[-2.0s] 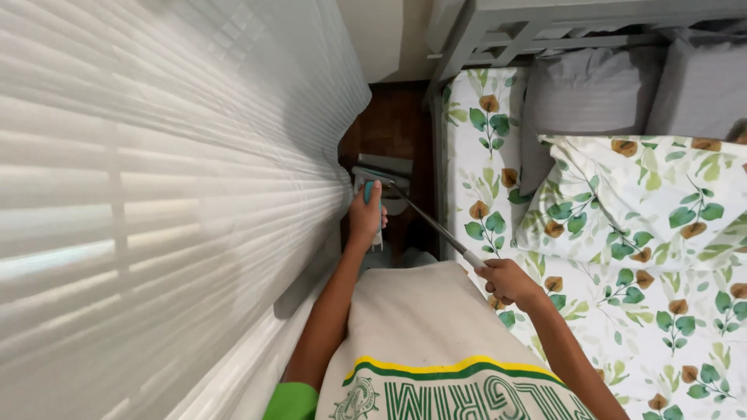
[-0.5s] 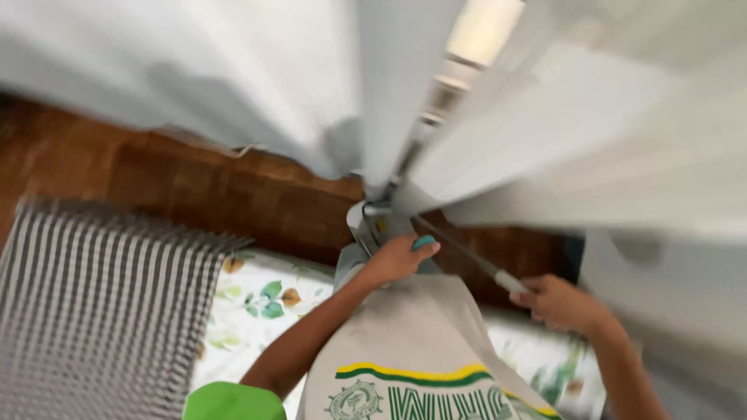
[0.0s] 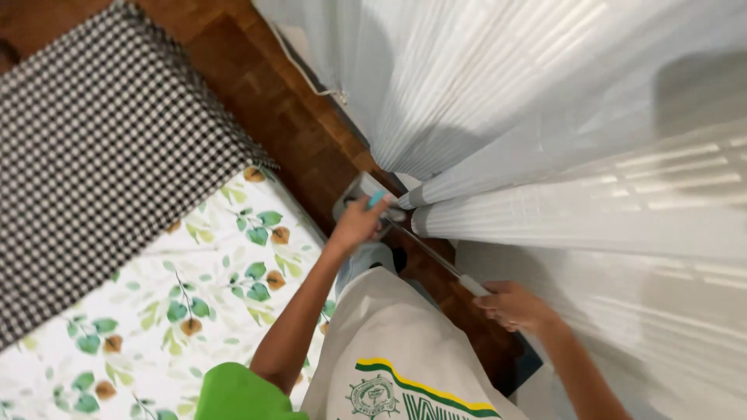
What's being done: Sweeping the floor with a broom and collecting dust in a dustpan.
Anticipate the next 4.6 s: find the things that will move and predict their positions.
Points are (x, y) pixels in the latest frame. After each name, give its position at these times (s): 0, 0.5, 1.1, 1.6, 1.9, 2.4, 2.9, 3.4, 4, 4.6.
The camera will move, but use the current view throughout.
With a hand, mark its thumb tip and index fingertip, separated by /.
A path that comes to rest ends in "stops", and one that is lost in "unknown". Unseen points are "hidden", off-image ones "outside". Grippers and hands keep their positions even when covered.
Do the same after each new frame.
broom with metal pole and white-teal head: (426, 249) (361, 202) (310, 123) (271, 61) (274, 83) (313, 141) (329, 149) (334, 133) (291, 121) (320, 132)
gray dustpan with long teal-tipped handle: (362, 201) (306, 181) (259, 127) (245, 105) (248, 116) (257, 140) (260, 155) (262, 148) (258, 126) (269, 135)
left hand: (385, 199)/(385, 209) (336, 196)/(341, 214) (284, 153)/(280, 171) (264, 113)/(263, 130) (258, 120)/(260, 134) (260, 140)/(269, 160) (264, 158)/(273, 177) (269, 160)/(277, 177) (280, 136)/(296, 151) (280, 138)/(299, 150)
right hand: (480, 301)/(477, 298) (411, 252)/(413, 255) (363, 151)/(368, 155) (323, 81)/(330, 87) (305, 92)/(325, 99) (358, 169)/(357, 155) (383, 153)/(388, 154) (391, 148)/(400, 147) (344, 136)/(344, 127) (367, 140)/(376, 140)

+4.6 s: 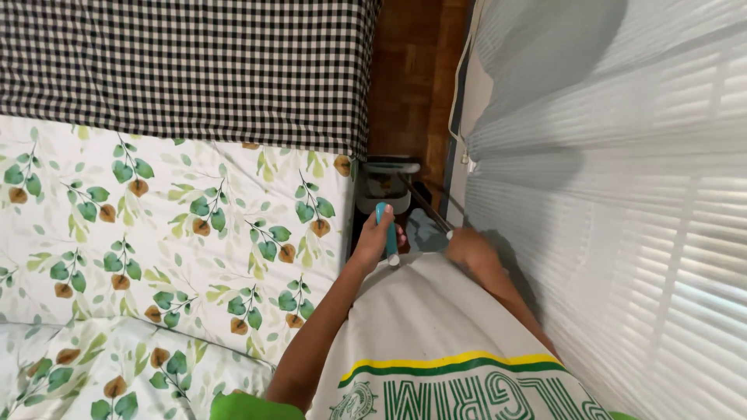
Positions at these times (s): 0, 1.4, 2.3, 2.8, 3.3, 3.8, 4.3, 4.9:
broom with metal pole and white-teal head: (423, 202) (456, 87) outside outside outside outside outside outside
gray dustpan with long teal-tipped handle: (384, 190) (390, 80) outside outside outside outside outside outside
left hand: (390, 205)/(394, 219) (389, 115)/(382, 118) outside outside outside outside outside outside
right hand: (451, 250)/(457, 249) (488, 164)/(487, 169) (490, 30)/(489, 46) outside outside outside outside outside

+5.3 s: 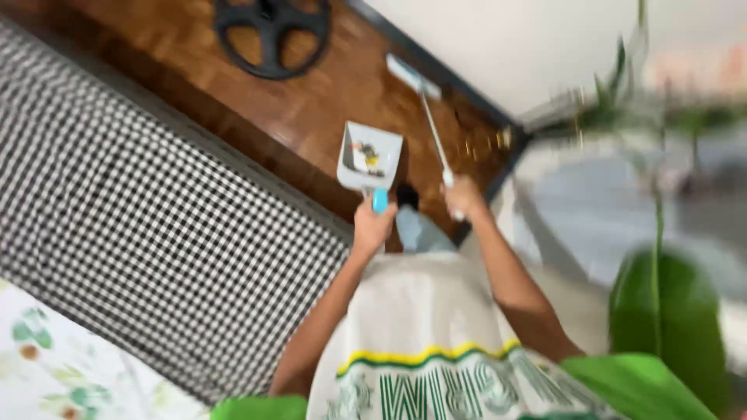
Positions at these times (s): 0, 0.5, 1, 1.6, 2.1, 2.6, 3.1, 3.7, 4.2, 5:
broom with metal pole and white-teal head: (434, 132) (399, 160) (369, 142) (276, 107) (301, 87) (187, 24) (202, 49) (162, 42) outside outside
gray dustpan with long teal-tipped handle: (369, 159) (342, 150) (308, 159) (251, 128) (243, 94) (163, 52) (115, 57) (66, 57) outside outside
left hand: (395, 206)/(387, 206) (364, 163)/(362, 171) (336, 188)/(332, 191) (270, 128)/(286, 137) (240, 105)/(265, 118) (177, 65)/(203, 78) (129, 46)/(157, 66) (76, 33)/(103, 50) outside outside
right hand: (442, 189)/(447, 187) (454, 186)/(458, 181) (442, 170)/(446, 162) (333, 124)/(343, 119) (359, 65)/(368, 73) (261, 32)/(276, 38) (254, 71)/(268, 67) (215, 23)/(230, 30) outside outside

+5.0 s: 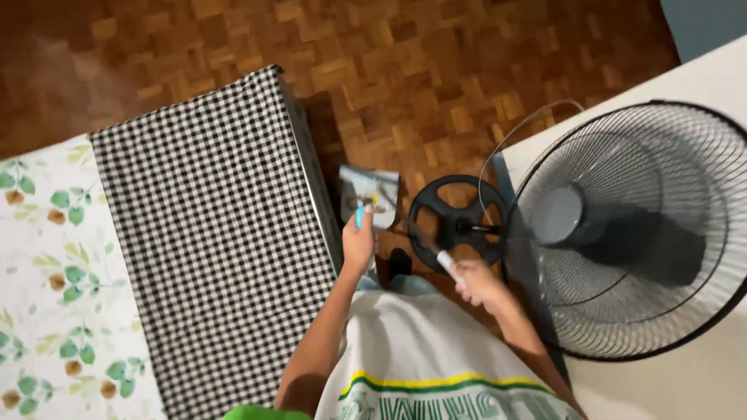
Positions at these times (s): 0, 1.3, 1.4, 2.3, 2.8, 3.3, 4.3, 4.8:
broom with metal pole and white-teal head: (411, 228) (438, 148) (442, 144) (400, 111) (458, 77) (484, 77) (481, 5) outside
gray dustpan with long teal-tipped handle: (369, 198) (416, 91) (411, 81) (412, 62) (416, 21) outside outside outside
left hand: (370, 208)/(372, 225) (422, 75)/(412, 97) (410, 82)/(400, 104) (415, 75)/(399, 90) (419, 40)/(403, 56) outside/(448, 17) outside outside
right hand: (457, 267)/(453, 269) (454, 202)/(449, 212) (465, 198)/(461, 209) (402, 163)/(392, 174) (405, 146)/(407, 152) (456, 107)/(448, 113) (460, 43)/(457, 53) (448, 8)/(446, 21)

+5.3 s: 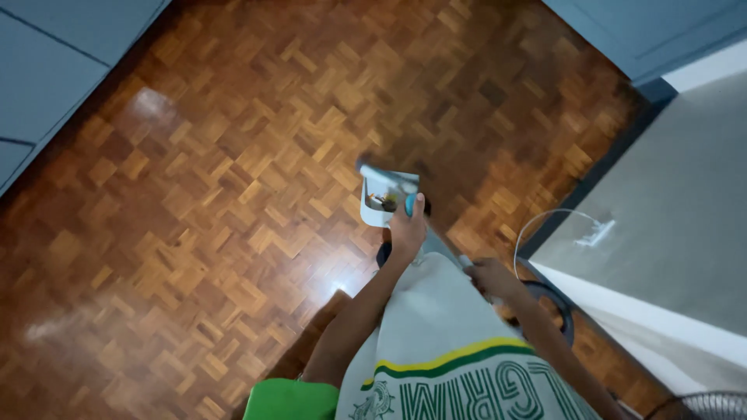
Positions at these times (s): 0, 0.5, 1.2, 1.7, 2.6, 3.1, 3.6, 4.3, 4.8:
broom with metal pole and white-teal head: (434, 230) (414, 90) (435, 93) (340, 33) (275, 106) (179, 110) (208, 129) (139, 206) (189, 260)
gray dustpan with long teal-tipped handle: (386, 199) (386, 112) (378, 66) (328, 71) (209, 141) (171, 166) (189, 194) (156, 244) (162, 323)
left hand: (419, 194)/(420, 216) (414, 128)/(403, 145) (393, 84)/(401, 102) (326, 66)/(341, 87) (224, 129)/(247, 138) (180, 147)/(208, 150) (180, 177)/(200, 170) (159, 234)/(178, 222) (153, 311)/(168, 296)
right hand: (468, 271)/(469, 279) (438, 135)/(440, 138) (484, 115)/(489, 125) (390, 76)/(391, 76) (326, 93)/(330, 91) (229, 93)/(236, 93) (222, 69)/(229, 69) (163, 159)/(168, 155) (202, 214)/(210, 208)

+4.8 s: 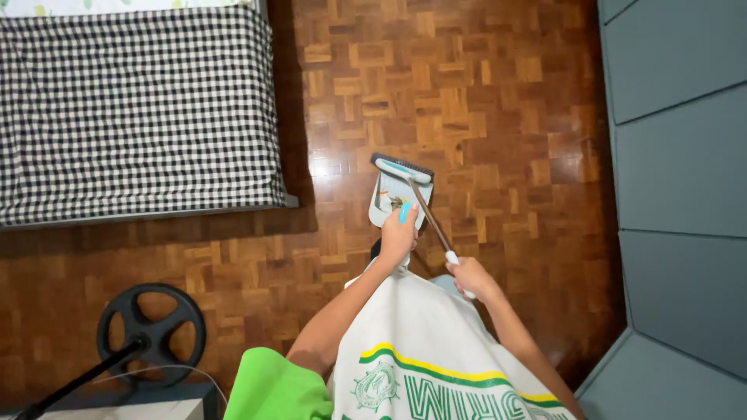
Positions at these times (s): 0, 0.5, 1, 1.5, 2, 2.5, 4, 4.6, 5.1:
broom with metal pole and white-teal head: (430, 217) (402, 183) (371, 91) (371, 110) (399, 162) (436, 249) (422, 349) (452, 349) (429, 352)
gray dustpan with long teal-tipped handle: (399, 201) (355, 181) (315, 123) (334, 81) (373, 120) (434, 219) (478, 333) (476, 312) (461, 311)
left hand: (414, 207)/(414, 223) (371, 186)/(373, 203) (339, 131)/(347, 149) (338, 94)/(342, 112) (374, 138)/(364, 154) (429, 223)/(413, 231) (485, 342)/(467, 334) (497, 347)/(476, 338) (493, 353)/(472, 343)
right hand: (452, 267)/(452, 269) (444, 222)/(446, 226) (399, 138)/(407, 139) (401, 149)/(406, 151) (397, 214)/(405, 213) (414, 298)/(418, 301) (377, 369)/(361, 367) (412, 353)/(403, 358) (392, 376)/(389, 377)

